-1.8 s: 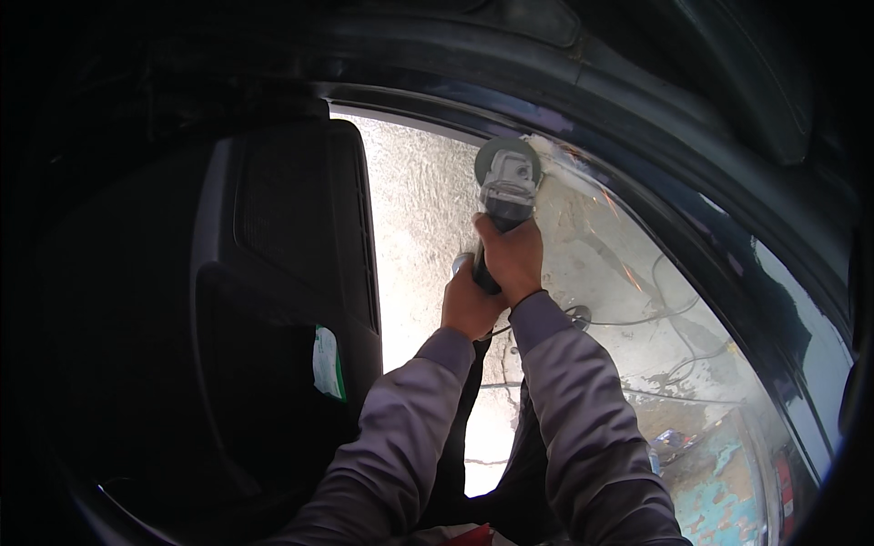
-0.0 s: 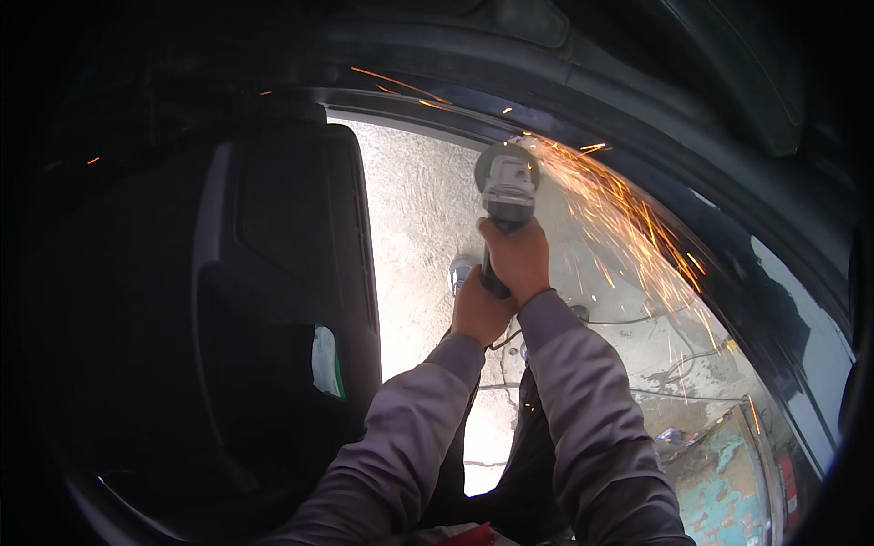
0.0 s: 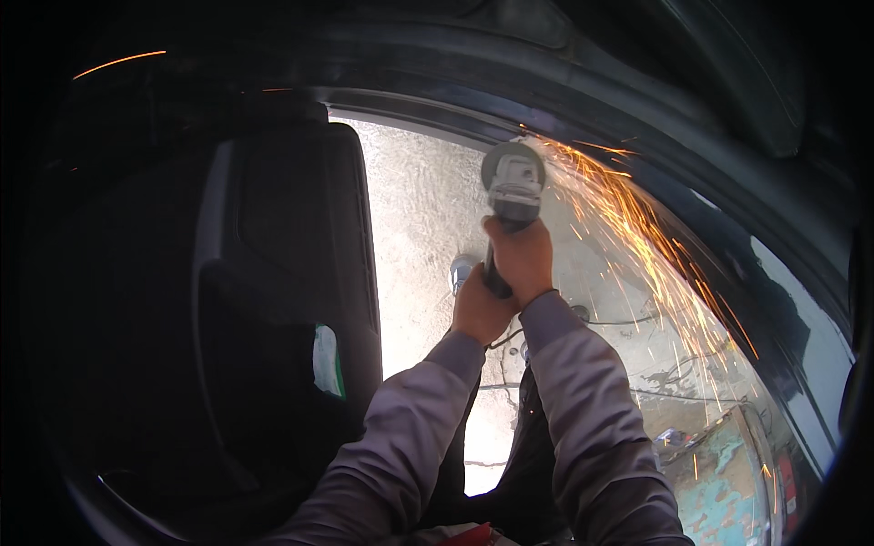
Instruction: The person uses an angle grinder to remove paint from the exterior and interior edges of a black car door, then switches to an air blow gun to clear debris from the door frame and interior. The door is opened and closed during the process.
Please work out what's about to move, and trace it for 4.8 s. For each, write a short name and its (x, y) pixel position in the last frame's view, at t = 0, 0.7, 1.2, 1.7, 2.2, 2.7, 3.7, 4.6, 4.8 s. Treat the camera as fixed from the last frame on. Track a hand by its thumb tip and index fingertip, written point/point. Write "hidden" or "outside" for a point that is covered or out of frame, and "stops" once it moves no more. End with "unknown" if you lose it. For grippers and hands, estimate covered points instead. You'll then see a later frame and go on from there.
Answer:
angle grinder: (513, 209) (513, 206) (508, 203) (488, 223) (502, 206) (500, 203) (508, 219) (509, 225) (507, 229)
left hand: (527, 290)/(498, 271) (522, 300)/(491, 279) (518, 300)/(486, 278) (507, 303)/(476, 282) (513, 298)/(483, 277) (512, 296)/(485, 277) (521, 306)/(490, 282) (518, 308)/(487, 289) (515, 307)/(482, 289)
right hand: (488, 217)/(510, 220) (485, 216)/(504, 225) (475, 215)/(498, 223) (461, 230)/(487, 232) (469, 219)/(497, 222) (467, 219)/(496, 224) (477, 233)/(504, 236) (480, 238)/(496, 244) (479, 238)/(487, 245)

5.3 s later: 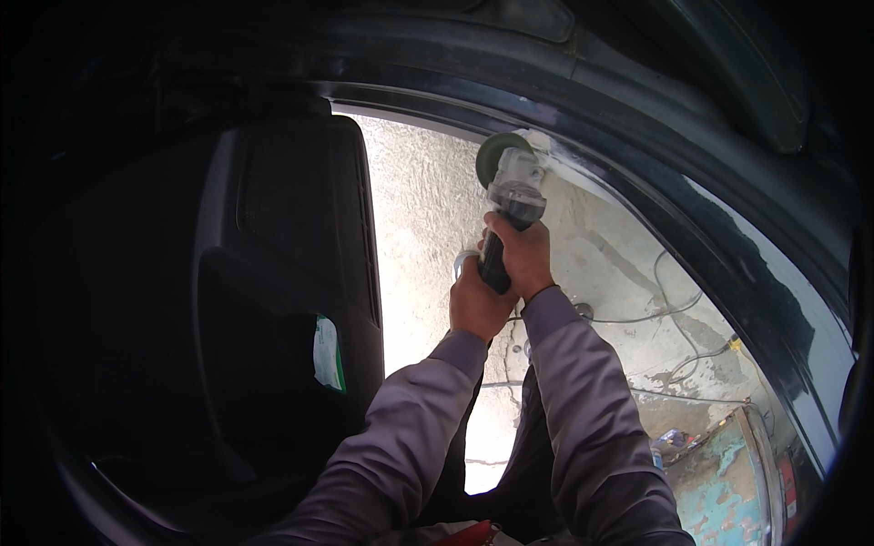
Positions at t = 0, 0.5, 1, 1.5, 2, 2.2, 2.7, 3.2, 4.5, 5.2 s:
angle grinder: (515, 206) (511, 211) (485, 197) (485, 202) (495, 199) (498, 194) (522, 191) stops
left hand: (518, 284)/(486, 267) (515, 302)/(493, 274) (489, 290)/(476, 264) (493, 297)/(479, 268) (500, 287)/(472, 262) (499, 278)/(464, 248) (512, 272)/(483, 242) (516, 269)/(488, 242) (526, 269)/(494, 243) (536, 268)/(504, 250)
right hand: (487, 217)/(488, 223) (477, 218)/(506, 224) (449, 204)/(489, 217) (451, 209)/(493, 221) (461, 210)/(479, 216) (472, 209)/(472, 214) (503, 204)/(496, 209) (509, 203)/(500, 209) (505, 201)/(501, 206) (502, 199)/(506, 203)

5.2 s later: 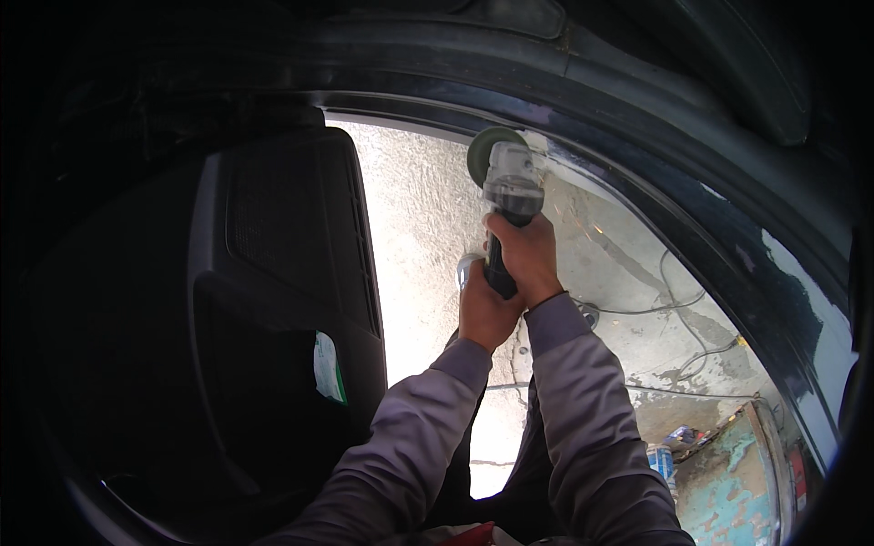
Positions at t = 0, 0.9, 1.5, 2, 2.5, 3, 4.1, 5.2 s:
angle grinder: (513, 201) (521, 219) (507, 221) (507, 221) (509, 236) (508, 250) (494, 235) (497, 229)
left hand: (527, 288)/(495, 269) (533, 303)/(505, 284) (527, 306)/(504, 288) (528, 308)/(505, 289) (526, 326)/(503, 306) (514, 339)/(496, 306) (506, 323)/(488, 298) (505, 314)/(486, 292)
right hand: (488, 218)/(494, 220) (495, 234)/(508, 234) (485, 236)/(505, 238) (484, 237)/(504, 238) (485, 254)/(509, 254) (477, 264)/(500, 265) (463, 251)/(489, 249) (466, 243)/(492, 240)

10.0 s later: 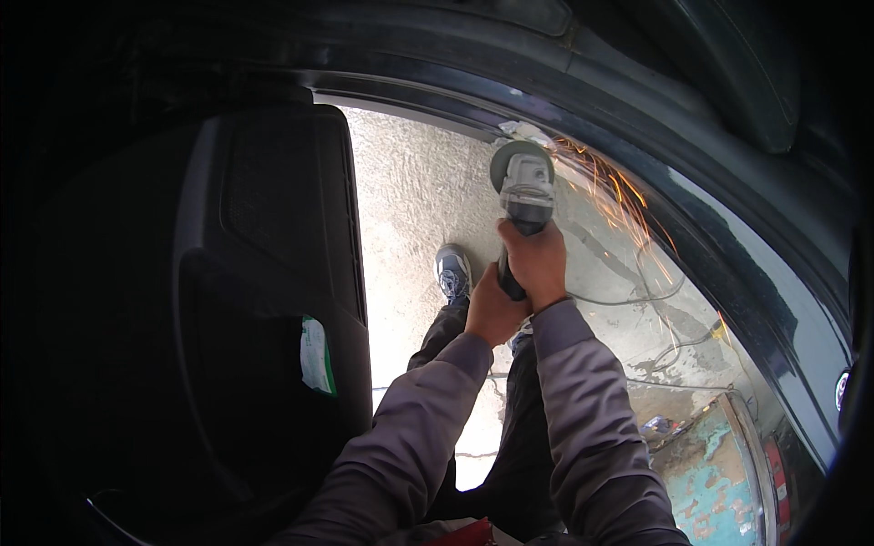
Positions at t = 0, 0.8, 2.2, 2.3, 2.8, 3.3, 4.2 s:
angle grinder: (526, 209) (530, 210) (530, 208) (527, 206) (526, 210) (519, 204) (505, 198)
left hand: (539, 297)/(514, 275) (538, 299)/(514, 277) (540, 300)/(518, 275) (539, 299)/(517, 274) (538, 300)/(516, 275) (532, 293)/(509, 275) (523, 288)/(501, 271)
right hand: (503, 220)/(521, 225) (506, 223)/(523, 227) (507, 219)/(523, 224) (506, 219)/(523, 223) (505, 221)/(523, 227) (495, 216)/(513, 220) (481, 212)/(503, 216)

